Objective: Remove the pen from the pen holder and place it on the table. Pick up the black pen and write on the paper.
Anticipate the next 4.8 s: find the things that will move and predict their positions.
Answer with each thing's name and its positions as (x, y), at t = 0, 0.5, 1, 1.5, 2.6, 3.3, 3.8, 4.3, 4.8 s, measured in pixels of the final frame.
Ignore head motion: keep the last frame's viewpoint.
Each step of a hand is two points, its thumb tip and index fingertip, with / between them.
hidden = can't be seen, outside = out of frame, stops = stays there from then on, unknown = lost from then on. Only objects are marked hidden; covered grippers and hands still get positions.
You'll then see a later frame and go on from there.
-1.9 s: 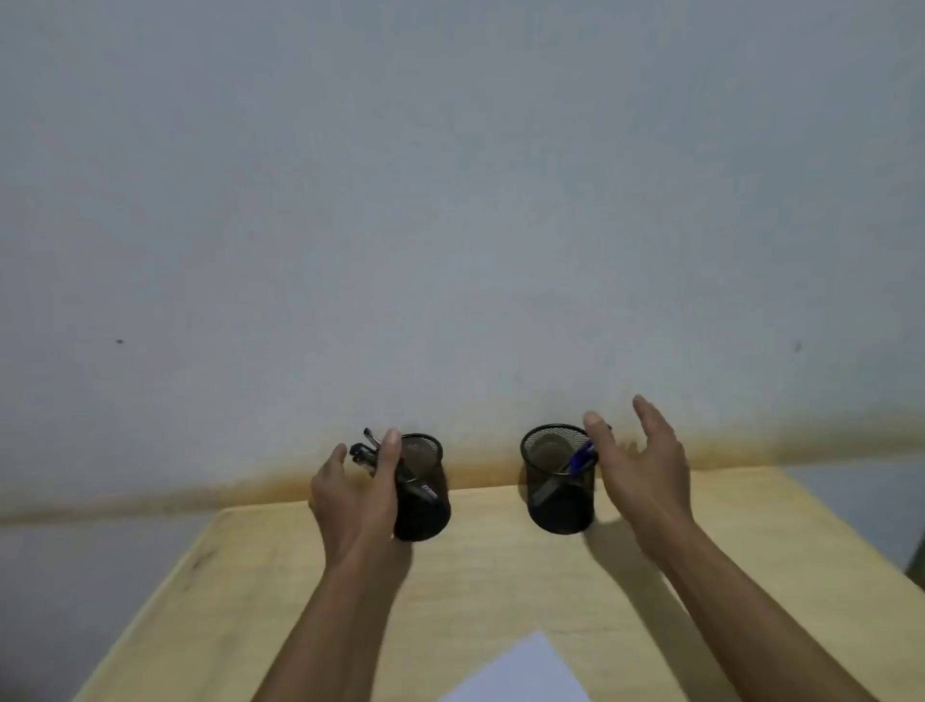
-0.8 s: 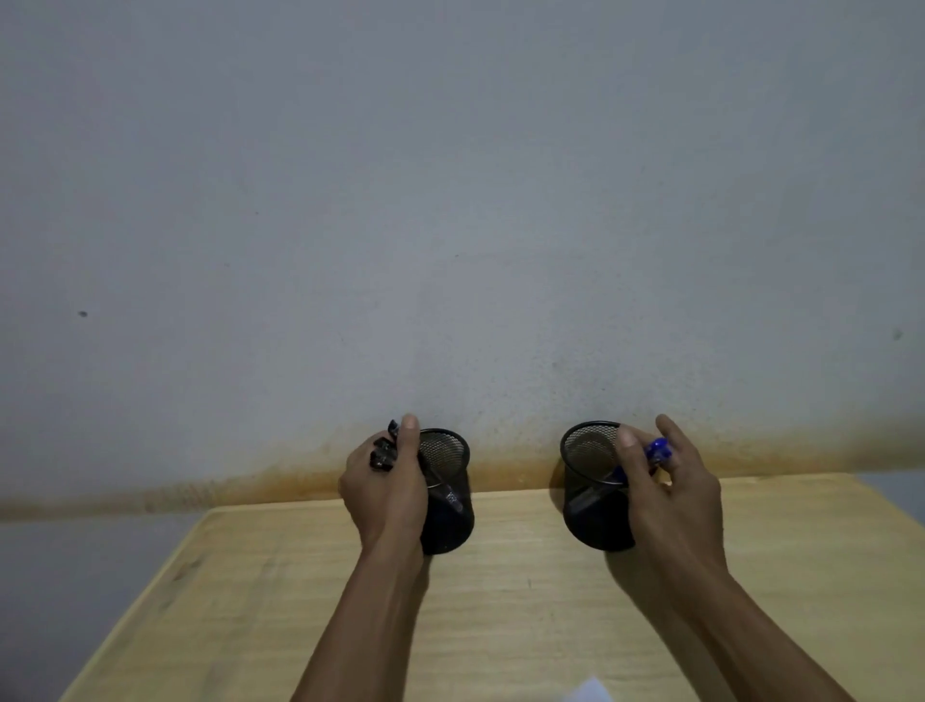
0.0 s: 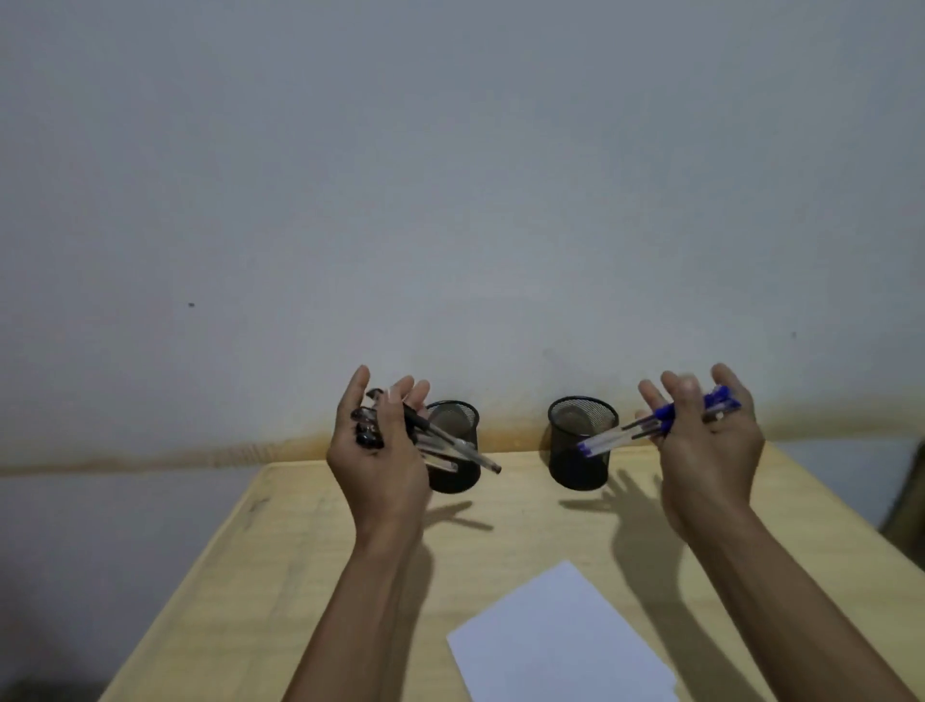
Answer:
black gel pen: (416, 450) (411, 541) (444, 558) (463, 572) (444, 553) (646, 556) (673, 537) (572, 602) (608, 692)
black gel pen: (413, 441) (408, 530) (425, 543) (418, 554) stops
black gel pen: (419, 433) (408, 520) (417, 533) (411, 538) stops
black gel pen: (437, 433) (414, 513) (416, 525) stops
pair of blue pens: (653, 424) (662, 525) (632, 538) (620, 566) stops
pen cap with black clip: hidden hidden hidden hidden (397, 538) (582, 601) (337, 606) (328, 629) (309, 643)
left hand: (384, 393)/(370, 370) (390, 492)/(380, 494) (390, 511)/(367, 516) (402, 510)/(363, 504) (401, 644)/(314, 584) (585, 604)/(588, 590) (340, 610)/(328, 625) (377, 632)/(350, 597) outside/(512, 674)
right hand: (690, 377)/(711, 361) (682, 488)/(698, 486) (654, 502)/(674, 497) (662, 500)/(693, 483) (458, 558)/(459, 554) (615, 548)/(613, 572) (618, 531)/(634, 537) (513, 611)/(516, 607) outside

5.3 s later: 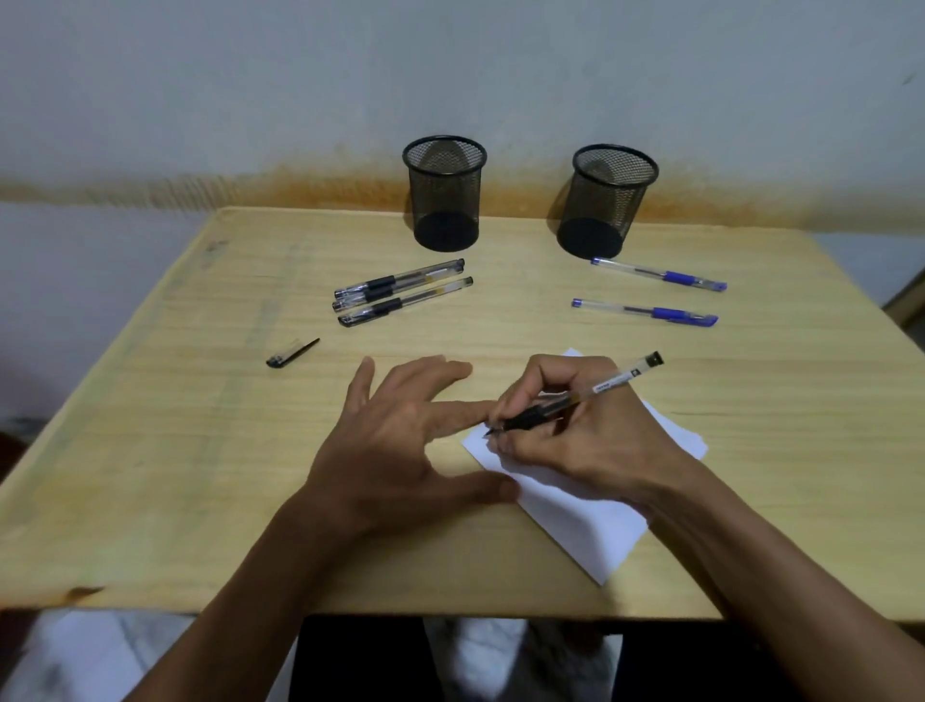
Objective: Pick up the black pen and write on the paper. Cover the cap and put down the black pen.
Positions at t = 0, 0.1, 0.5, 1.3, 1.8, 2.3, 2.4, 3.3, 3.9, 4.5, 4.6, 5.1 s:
black gel pen: (574, 397) (573, 391) (564, 405) (570, 401) (573, 397) (575, 396) (583, 394) (637, 363) (660, 308) (609, 323) (610, 317) (548, 343)
pen cap with black clip: (292, 353) (292, 353) (292, 353) (292, 353) (292, 353) (292, 353) (292, 353) (293, 355) (495, 363) (505, 359) (506, 356) (474, 326)
left hand: (516, 484)/(506, 396) (514, 482)/(504, 397) (515, 479)/(499, 383) (515, 477)/(499, 381) (515, 479)/(499, 383) (512, 480)/(497, 384) (513, 480)/(498, 385) (301, 352)/(292, 359) (479, 363)/(490, 351) (500, 361)/(510, 349) (494, 357)/(503, 348) (467, 316)/(470, 294)
right hand: (500, 433)/(510, 418) (498, 430)/(511, 419) (484, 428)/(507, 431) (498, 430)/(517, 432) (503, 431)/(520, 431) (503, 426)/(526, 426) (509, 429)/(533, 426) (543, 375)/(559, 354) (584, 309)/(571, 313) (523, 338)/(525, 340) (567, 325)/(561, 291) (523, 335)/(524, 337)

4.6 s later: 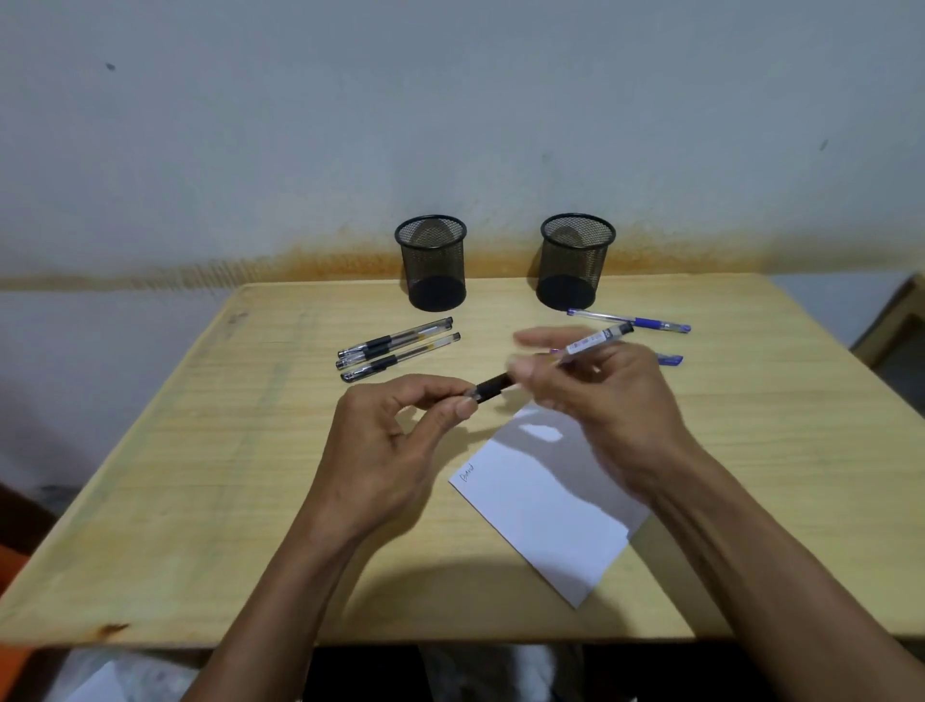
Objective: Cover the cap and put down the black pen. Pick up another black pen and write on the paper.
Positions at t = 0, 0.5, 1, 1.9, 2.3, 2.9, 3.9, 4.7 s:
black gel pen: (546, 362) (506, 386) (478, 342) (477, 351) stops
black gel pen: (402, 356) (402, 356) (402, 356) (396, 346) (490, 363) (624, 272) (565, 395) (556, 423)
pen cap with black clip: (467, 398) (445, 375) (464, 312) hidden hidden hidden hidden hidden
pen cap with black clip: hidden hidden hidden (346, 347) (432, 393) (423, 408) (341, 412) (341, 412)
left hand: (466, 401)/(473, 393) (442, 367)/(444, 348) (427, 433)/(392, 405) (423, 431)/(389, 404) (430, 394)/(435, 382) (421, 412)/(423, 420) (466, 477)/(463, 436) (477, 495)/(468, 467)
right hand: (515, 370)/(514, 343) (492, 381)/(495, 382) (486, 335)/(497, 334) (399, 340)/(412, 337) (482, 370)/(499, 347) (600, 262)/(590, 282) (506, 441)/(507, 424) (493, 462)/(510, 457)

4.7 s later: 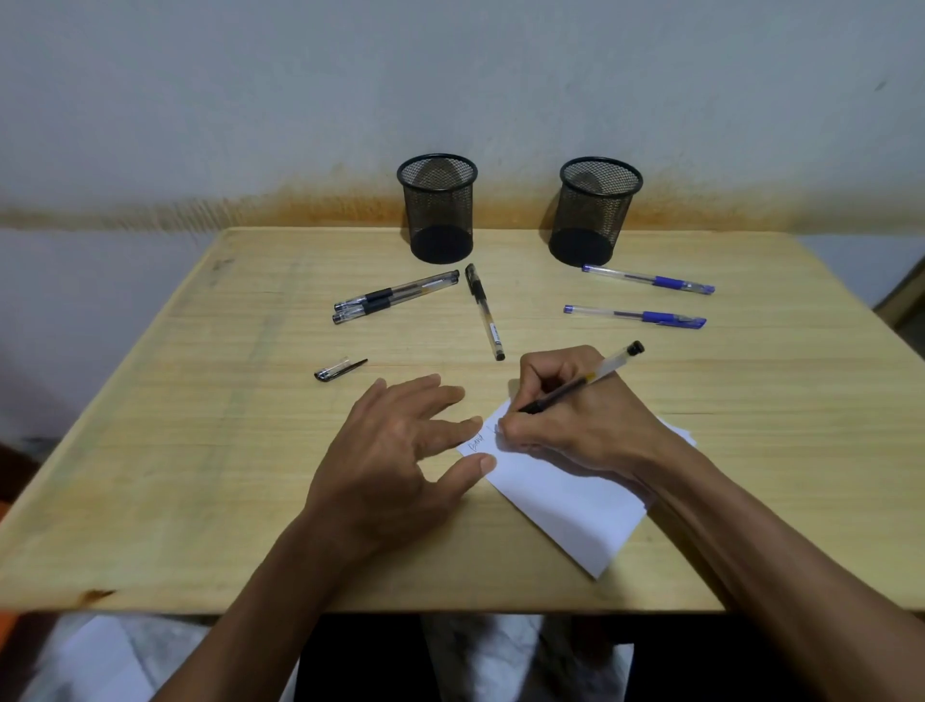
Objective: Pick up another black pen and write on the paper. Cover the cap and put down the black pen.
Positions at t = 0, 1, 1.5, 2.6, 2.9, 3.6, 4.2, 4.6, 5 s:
black gel pen: (574, 386) (575, 380) (581, 376) (619, 350) (619, 353) (607, 344) (597, 328) (534, 345) (515, 276)
pen cap with black clip: (341, 371) (341, 371) (341, 371) (341, 371) (347, 374) (472, 373) (486, 353) (457, 316) (495, 241)
left hand: (488, 460)/(477, 431) (488, 458)/(478, 424) (488, 456)/(481, 420) (341, 364)/(317, 339) (355, 374)/(347, 367) (470, 380)/(473, 356) (485, 362)/(493, 340) (463, 310)/(472, 303) (420, 378)/(389, 341)
right hand: (504, 426)/(523, 422) (504, 421)/(524, 417) (508, 415)/(528, 412) (530, 375)/(542, 364) (535, 377)/(541, 358) (520, 349)/(534, 353) (547, 336)/(537, 321) (534, 346)/(540, 358) (523, 280)/(529, 290)

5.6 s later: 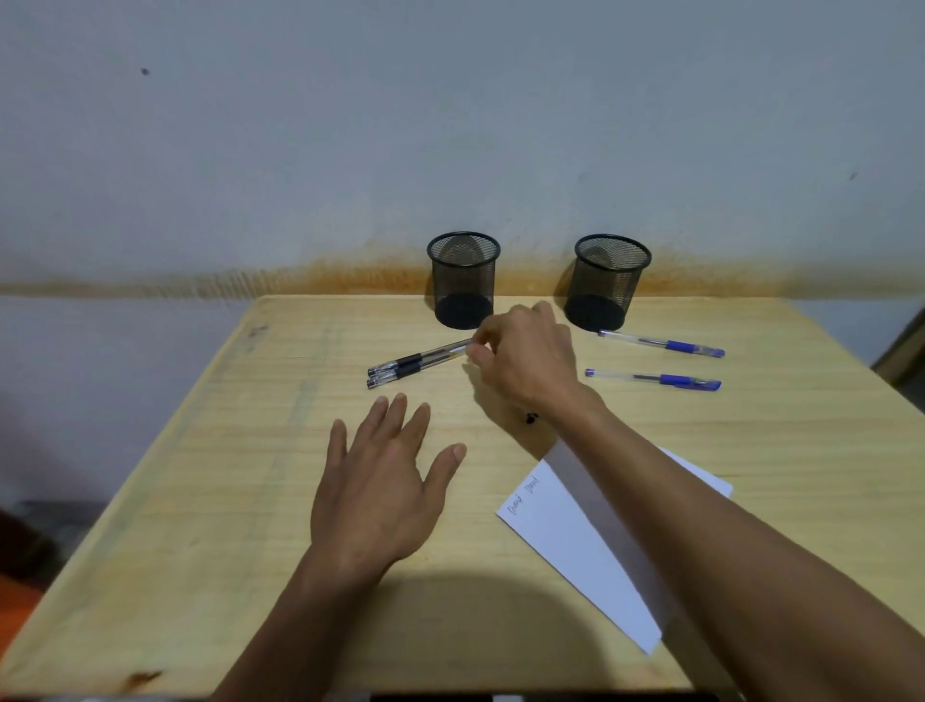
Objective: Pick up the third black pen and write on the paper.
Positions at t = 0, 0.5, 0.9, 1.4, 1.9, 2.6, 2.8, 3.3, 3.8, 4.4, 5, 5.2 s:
black gel pen: (423, 368) (420, 366) (428, 364) (540, 349) (678, 314) (626, 421) (627, 436) (623, 438) (622, 435) (623, 433) (624, 430) (643, 419)
pen cap with black clip: hidden hidden (379, 366) (483, 393) (400, 425) (385, 434) stops
left hand: (453, 439)/(423, 396) (451, 437)/(422, 394) (434, 430)/(410, 406) (472, 399)/(480, 391) (392, 424)/(391, 420) (529, 505)/(518, 471) (532, 512)/(526, 484) (530, 511)/(522, 487) (528, 509)/(522, 485) stops
right hand: (470, 336)/(475, 338) (420, 357)/(432, 345) (433, 356)/(446, 352) (516, 345)/(527, 343) (639, 317)/(635, 330) (567, 471)/(571, 453) (560, 471)/(574, 467) (554, 477)/(572, 472) (554, 474)/(570, 468) (557, 472)/(573, 466) (555, 465)/(573, 460) (567, 454)/(584, 454)

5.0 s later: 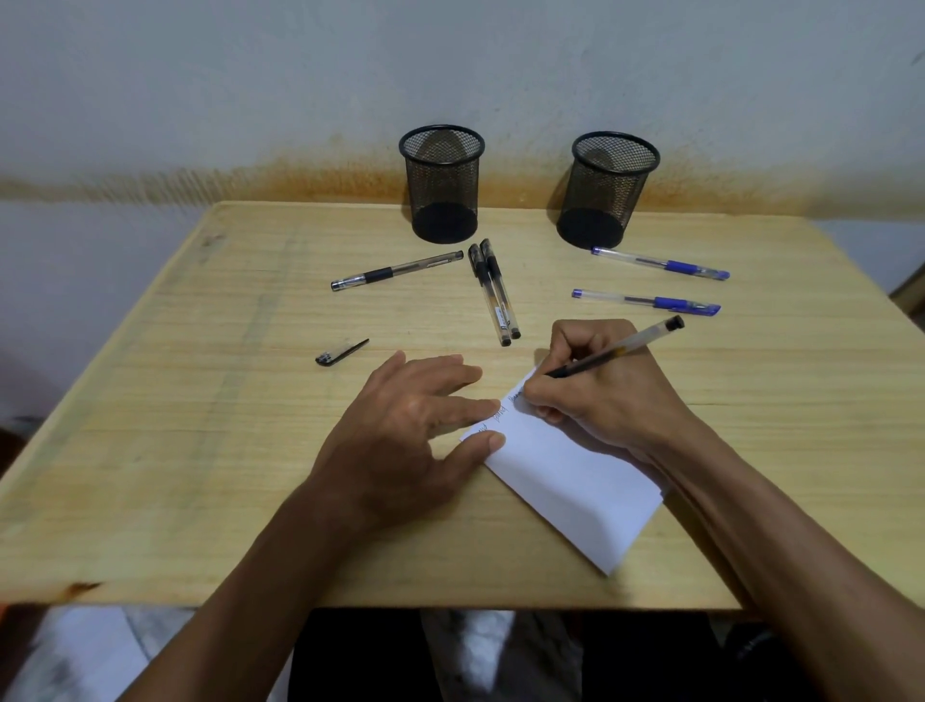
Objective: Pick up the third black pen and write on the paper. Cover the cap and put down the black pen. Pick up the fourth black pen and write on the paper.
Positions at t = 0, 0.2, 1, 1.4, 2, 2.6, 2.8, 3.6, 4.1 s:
black gel pen: (607, 355) (629, 342) (619, 346) (619, 338) (651, 328) (630, 289) (564, 283) (549, 274) (520, 292)
pen cap with black clip: (341, 353) (341, 353) (347, 353) (430, 337) (509, 354) (529, 337) (486, 307) (522, 214) (502, 247)
left hand: (496, 437)/(495, 409) (496, 434)/(497, 405) (352, 353)/(342, 370) (436, 338)/(427, 326) (495, 360)/(513, 342) (519, 340)/(539, 322) (481, 318)/(492, 301) (457, 376)/(423, 337) (445, 365)/(420, 336)
right hand: (529, 390)/(548, 386) (543, 380)/(561, 379) (542, 365)/(555, 365) (545, 363)/(549, 346) (562, 335)/(574, 338) (531, 327)/(546, 321) (621, 228)/(649, 175) (537, 250)/(550, 274) (514, 248)/(528, 262)

